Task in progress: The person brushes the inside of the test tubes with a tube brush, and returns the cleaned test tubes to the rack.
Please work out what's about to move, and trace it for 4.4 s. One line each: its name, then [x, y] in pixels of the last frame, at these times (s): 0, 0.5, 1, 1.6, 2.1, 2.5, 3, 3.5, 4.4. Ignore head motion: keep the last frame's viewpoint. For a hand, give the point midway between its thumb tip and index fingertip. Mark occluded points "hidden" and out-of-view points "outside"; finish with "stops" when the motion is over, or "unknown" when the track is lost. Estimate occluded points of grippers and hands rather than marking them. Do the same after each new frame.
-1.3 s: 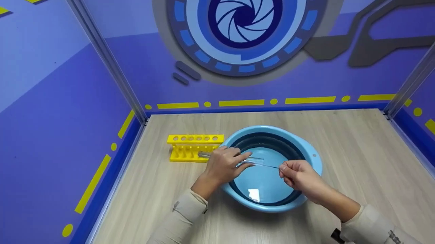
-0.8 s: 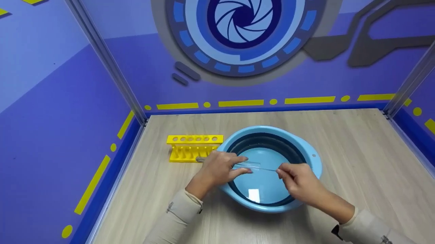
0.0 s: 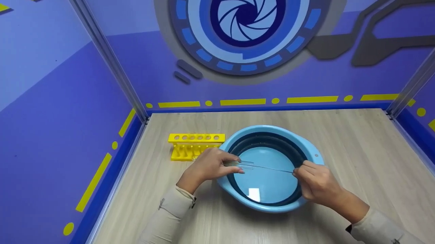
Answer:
clear glass test tube: [224, 161] [217, 162] [208, 161] [194, 159] [191, 155] [192, 151] [194, 145] [204, 139] [209, 129]
wire-handled tube brush: [255, 166] [260, 167] [262, 169] [273, 168] [274, 170] [271, 166] stops
left hand: [245, 170] [239, 168] [230, 168] [215, 162] [211, 157] [210, 152] [207, 140] [218, 135] [218, 117]
right hand: [294, 177] [301, 178] [308, 181] [317, 177] [309, 173] [304, 165] stops

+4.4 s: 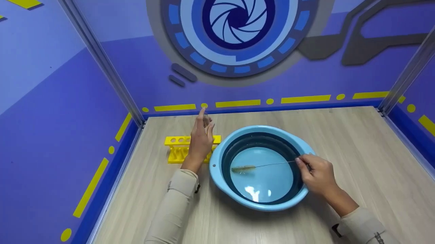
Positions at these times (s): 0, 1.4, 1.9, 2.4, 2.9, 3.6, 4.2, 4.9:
left hand: [212, 118] [220, 123] [217, 122] [215, 123] stops
right hand: [300, 164] [300, 164] [300, 164] [300, 163] [300, 162] [299, 161] [300, 160] [300, 155]

